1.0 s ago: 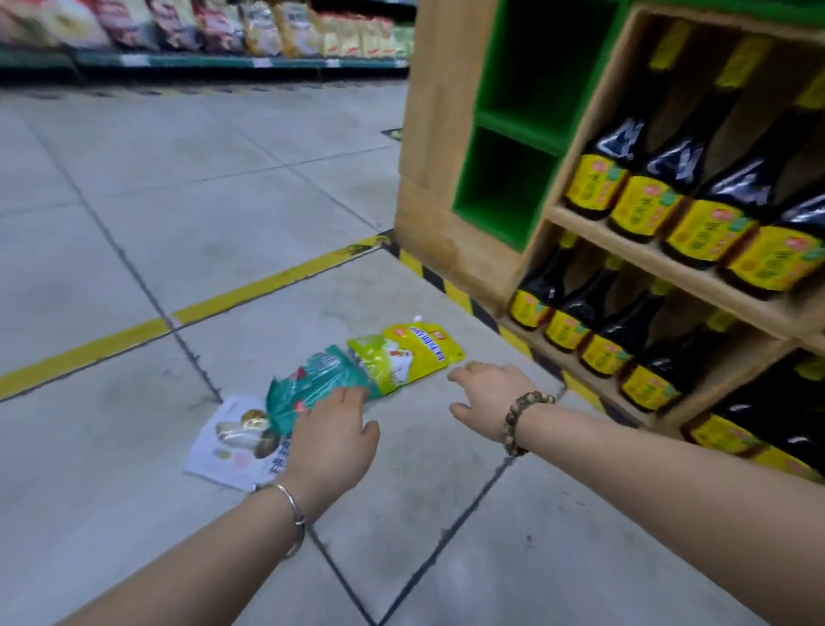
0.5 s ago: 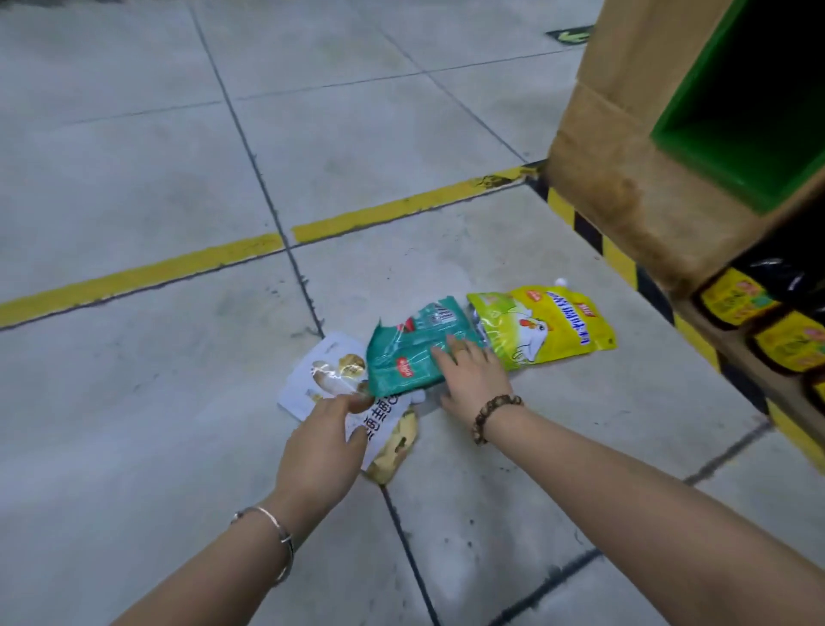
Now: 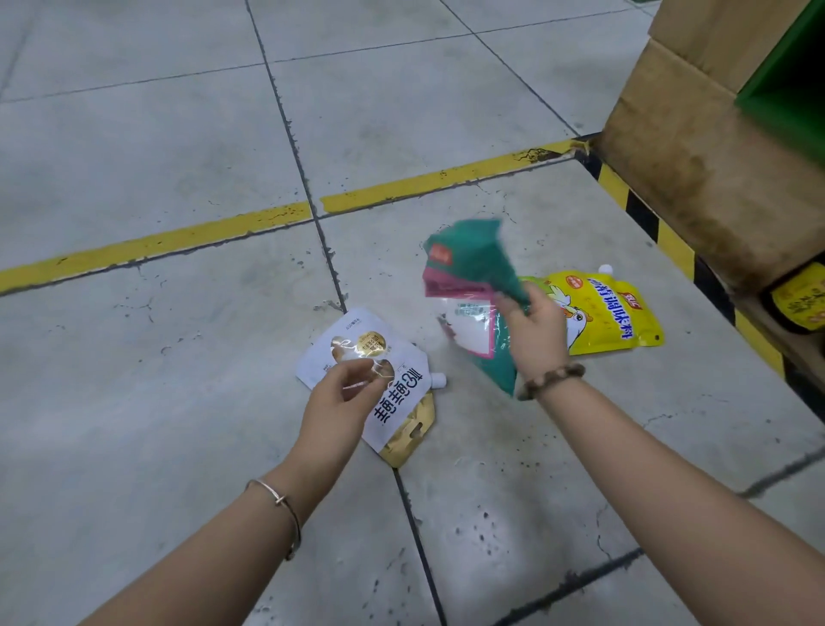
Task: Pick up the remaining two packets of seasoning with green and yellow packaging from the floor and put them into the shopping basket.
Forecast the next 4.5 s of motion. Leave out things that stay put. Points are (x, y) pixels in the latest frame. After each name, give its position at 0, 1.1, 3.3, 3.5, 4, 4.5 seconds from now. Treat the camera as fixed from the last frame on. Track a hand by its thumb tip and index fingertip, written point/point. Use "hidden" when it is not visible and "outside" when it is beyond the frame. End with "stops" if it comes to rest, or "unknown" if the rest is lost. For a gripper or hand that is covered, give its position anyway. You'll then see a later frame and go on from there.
teal-green seasoning packet: (474, 299) (281, 424) (505, 428) (511, 432) (755, 579) hidden
white and gold spouted pouch: (371, 381) (373, 382) (434, 374) (442, 371) (647, 424) hidden
yellow chicken seasoning pouch: (593, 314) (593, 314) (581, 304) (596, 324) outside hidden
left hand: (382, 376)/(379, 360) (280, 433)/(278, 428) (436, 373)/(433, 379) (445, 367)/(440, 366) (618, 402)/(618, 402) outside
right hand: (496, 298)/(490, 294) (373, 372)/(407, 359) (585, 309)/(587, 324) (610, 331)/(615, 332) outside unknown

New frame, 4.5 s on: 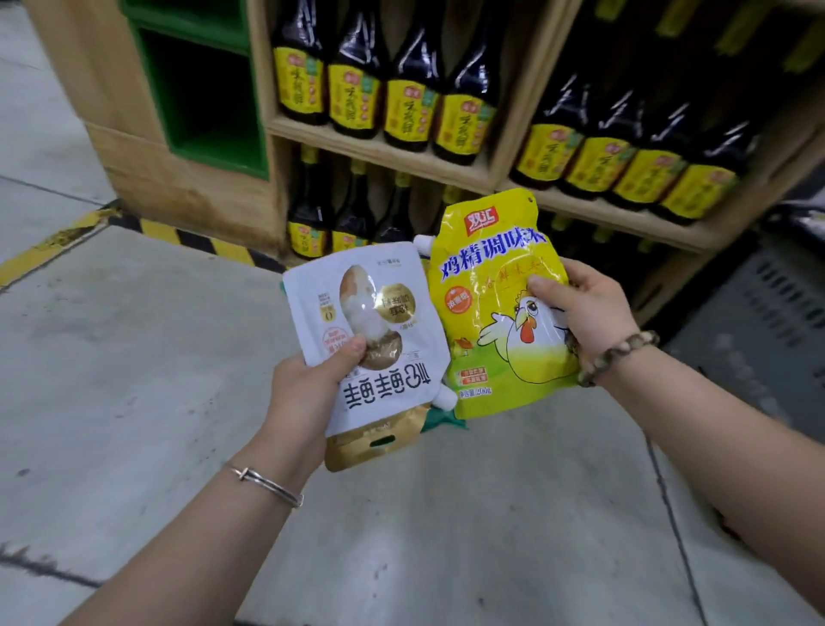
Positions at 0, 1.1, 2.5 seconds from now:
teal-green seasoning packet: (441, 418) hidden outside
white and gold spouted pouch: (370, 346) outside outside
yellow chicken seasoning pouch: (503, 303) outside outside
left hand: (372, 339)/(370, 341) outside outside
right hand: (533, 281)/(537, 264) outside outside

